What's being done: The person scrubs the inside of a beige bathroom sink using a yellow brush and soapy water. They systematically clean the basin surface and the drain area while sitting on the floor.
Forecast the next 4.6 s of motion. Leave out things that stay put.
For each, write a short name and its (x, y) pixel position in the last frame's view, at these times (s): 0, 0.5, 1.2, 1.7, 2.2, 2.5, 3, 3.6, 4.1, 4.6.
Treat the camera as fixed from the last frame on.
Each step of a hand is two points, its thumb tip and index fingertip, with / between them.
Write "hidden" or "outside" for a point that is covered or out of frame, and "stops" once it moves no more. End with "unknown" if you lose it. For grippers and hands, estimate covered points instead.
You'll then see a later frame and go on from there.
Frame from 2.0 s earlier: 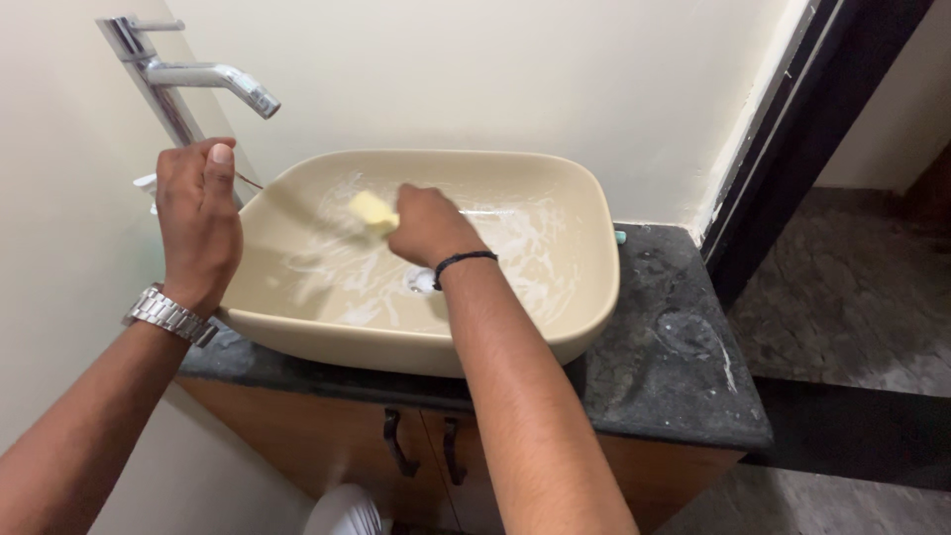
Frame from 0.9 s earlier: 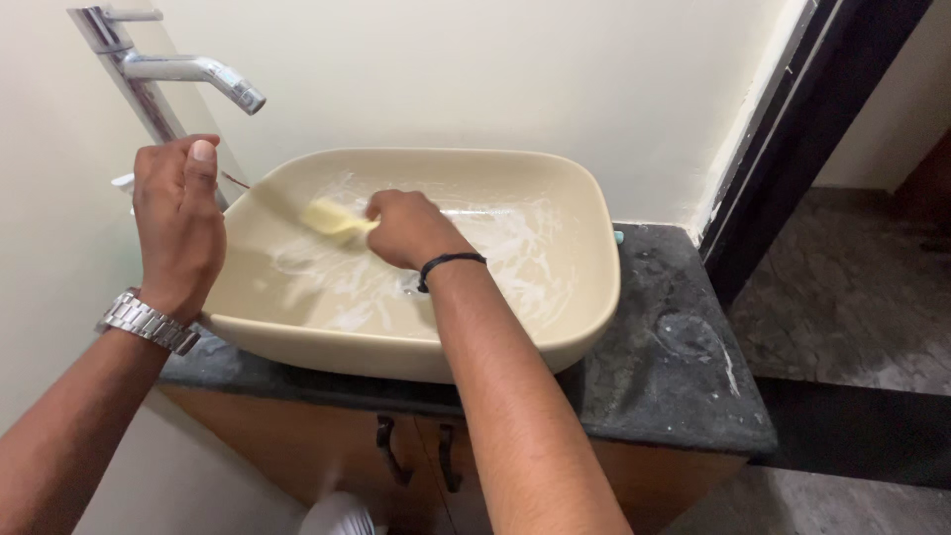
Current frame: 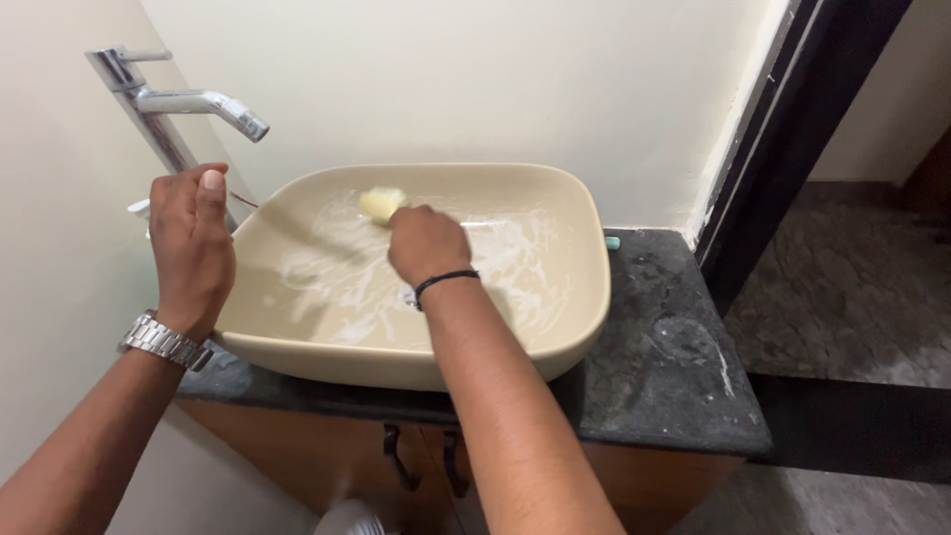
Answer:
yellow scrub brush: (391, 211) (412, 229) (454, 222) (412, 258) (450, 245) (482, 246) (473, 250) (486, 253) (527, 223) (493, 238)
right hand: (399, 239)/(390, 233) (425, 252)/(416, 250) (468, 247)/(456, 240) (459, 251)/(441, 244) (474, 254)/(457, 251) (509, 262)/(489, 248) (514, 256)/(492, 245) (520, 258)/(505, 248) (545, 248)/(544, 253) (513, 251)/(508, 254)

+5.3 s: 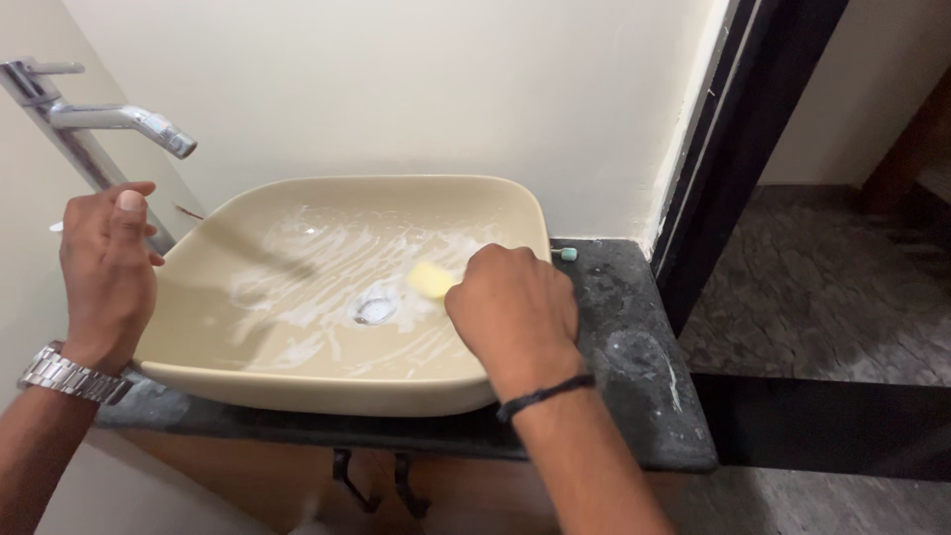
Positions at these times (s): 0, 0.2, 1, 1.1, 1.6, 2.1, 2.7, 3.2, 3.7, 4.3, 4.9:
yellow scrub brush: (444, 287) (441, 303) (481, 308) (482, 296) (520, 311) (512, 254) (469, 246) (448, 230) (444, 235) (420, 257) (394, 279)
right hand: (481, 292)/(483, 304) (489, 297)/(491, 304) (532, 288)/(534, 301) (533, 285)/(528, 297) (579, 282)/(567, 302) (545, 244)/(546, 260) (509, 229)/(514, 231) (486, 218)/(490, 223) (484, 218)/(483, 230) (476, 226)/(476, 238) (434, 262)/(436, 266)

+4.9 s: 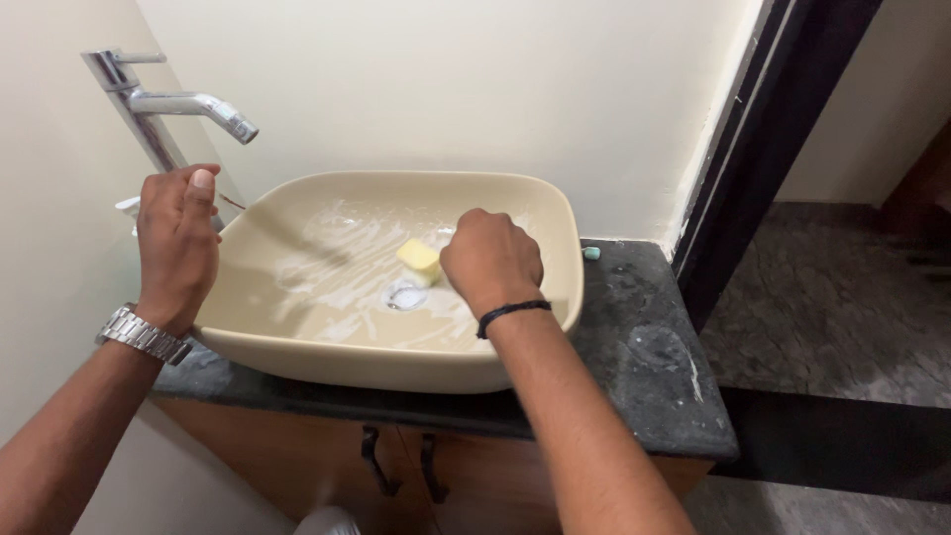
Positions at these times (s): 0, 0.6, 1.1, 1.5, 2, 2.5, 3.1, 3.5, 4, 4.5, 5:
yellow scrub brush: (434, 263) (401, 260) (448, 218) (454, 221) (396, 266) (374, 271) (422, 247) (397, 262) (411, 253) (407, 252) (334, 240)
left hand: (200, 171)/(217, 173) (199, 172)/(217, 175) (204, 174)/(217, 172) (207, 176)/(217, 174) (211, 178)/(219, 177) (208, 178)/(220, 176) (215, 179)/(226, 179) (238, 190)/(247, 190) (349, 269)/(349, 239) (397, 266)/(418, 223) (320, 247)/(343, 247)
right hand: (472, 248)/(472, 253) (435, 252)/(432, 254) (457, 242)/(458, 246) (459, 248)/(459, 250) (430, 281)/(418, 262) (407, 290)/(396, 270) (438, 270)/(431, 254) (414, 288)/(409, 266) (428, 257)/(426, 247) (416, 231)/(410, 244) (387, 237)/(418, 279)

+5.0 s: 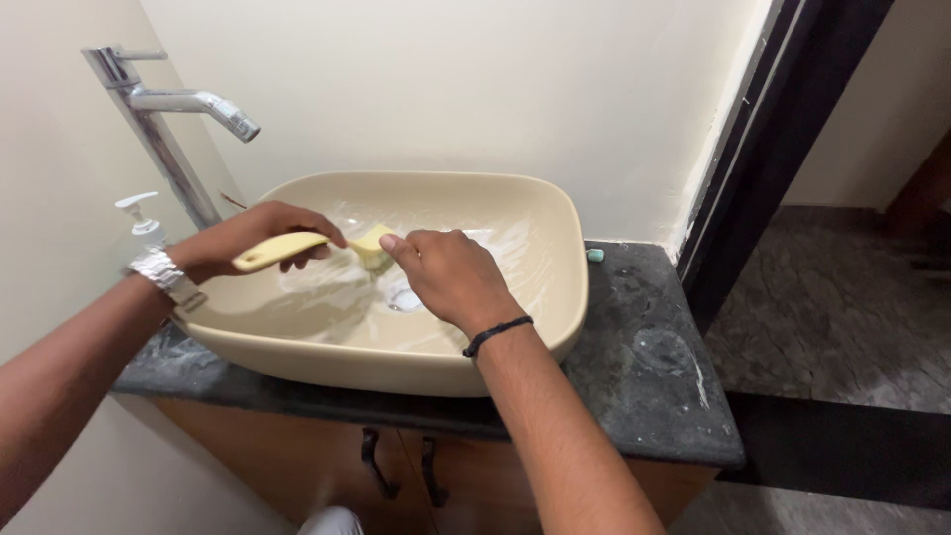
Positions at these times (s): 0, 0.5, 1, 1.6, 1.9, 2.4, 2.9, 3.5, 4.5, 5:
yellow scrub brush: (330, 241) (327, 260) (341, 272) (335, 235) (357, 231) (358, 236) (376, 252) (370, 233) (398, 238) (397, 239)
left hand: (317, 248)/(341, 248) (291, 236)/(324, 258) (290, 284)/(296, 248) (293, 241)/(297, 225) (324, 239)/(320, 221) (317, 247)/(334, 232) (325, 269)/(361, 248) (323, 245)/(334, 222) (373, 245)/(377, 233) (356, 243)/(358, 234)
right hand: (383, 237)/(415, 281) (384, 241)/(409, 277) (388, 236)/(427, 284) (397, 237)/(427, 281) (398, 236)/(426, 283) (459, 234)/(472, 253) (466, 239)/(476, 254) (476, 226)/(484, 252) (491, 229)/(493, 251) (492, 230)/(495, 254)

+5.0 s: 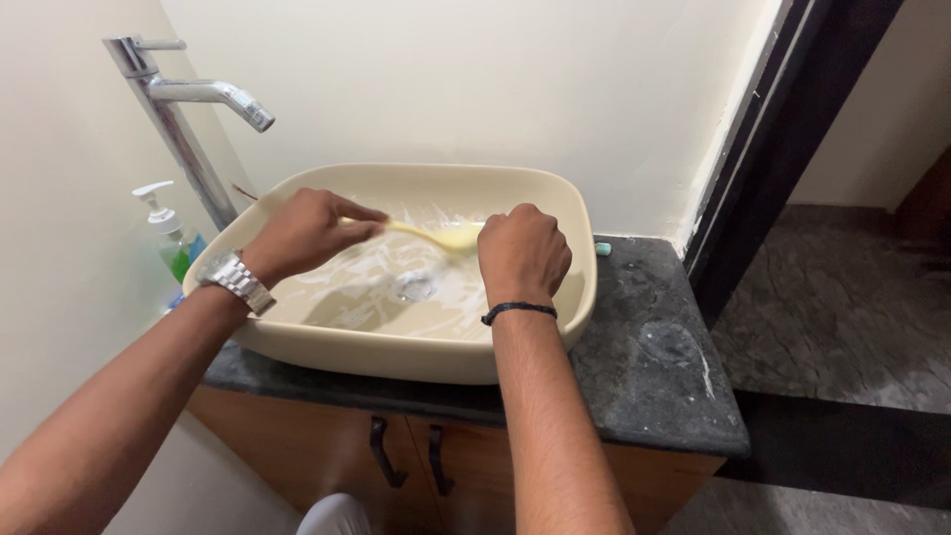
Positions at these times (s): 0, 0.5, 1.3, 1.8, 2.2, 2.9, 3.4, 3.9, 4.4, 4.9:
yellow scrub brush: (412, 229) (400, 223) (431, 237) (443, 240) (435, 220) (423, 202) (422, 224) (412, 222) (389, 214) (404, 249)
left hand: (372, 232)/(373, 224) (374, 234)/(377, 222) (390, 251)/(411, 229) (395, 254)/(417, 232) (386, 242)/(407, 218) (378, 222)/(384, 198) (383, 229)/(388, 210) (373, 223)/(378, 214) (355, 218)/(338, 205) (369, 237)/(326, 255)

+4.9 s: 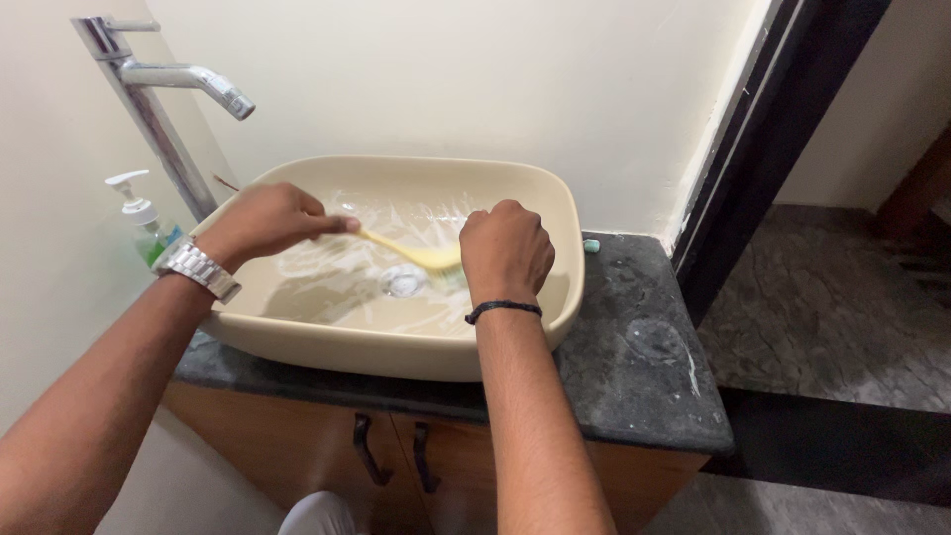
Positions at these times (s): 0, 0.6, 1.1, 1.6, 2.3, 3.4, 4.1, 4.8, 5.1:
yellow scrub brush: (389, 244) (359, 218) (358, 212) (354, 216) (355, 213) (390, 235) (397, 239) (408, 239) (351, 230)
left hand: (353, 230)/(309, 248) (334, 213)/(278, 236) (333, 208)/(285, 223) (325, 210)/(284, 214) (312, 221)/(294, 214) (354, 244)/(344, 241) (362, 238)/(354, 234) (372, 237)/(367, 230) (313, 232)/(303, 225)
right hand: (489, 216)/(492, 238) (486, 216)/(492, 238) (492, 215)/(493, 238) (491, 214)/(494, 236) (484, 211)/(493, 234) (479, 212)/(490, 233) (478, 201)/(483, 218) (477, 211)/(482, 227) (477, 212)/(481, 229)

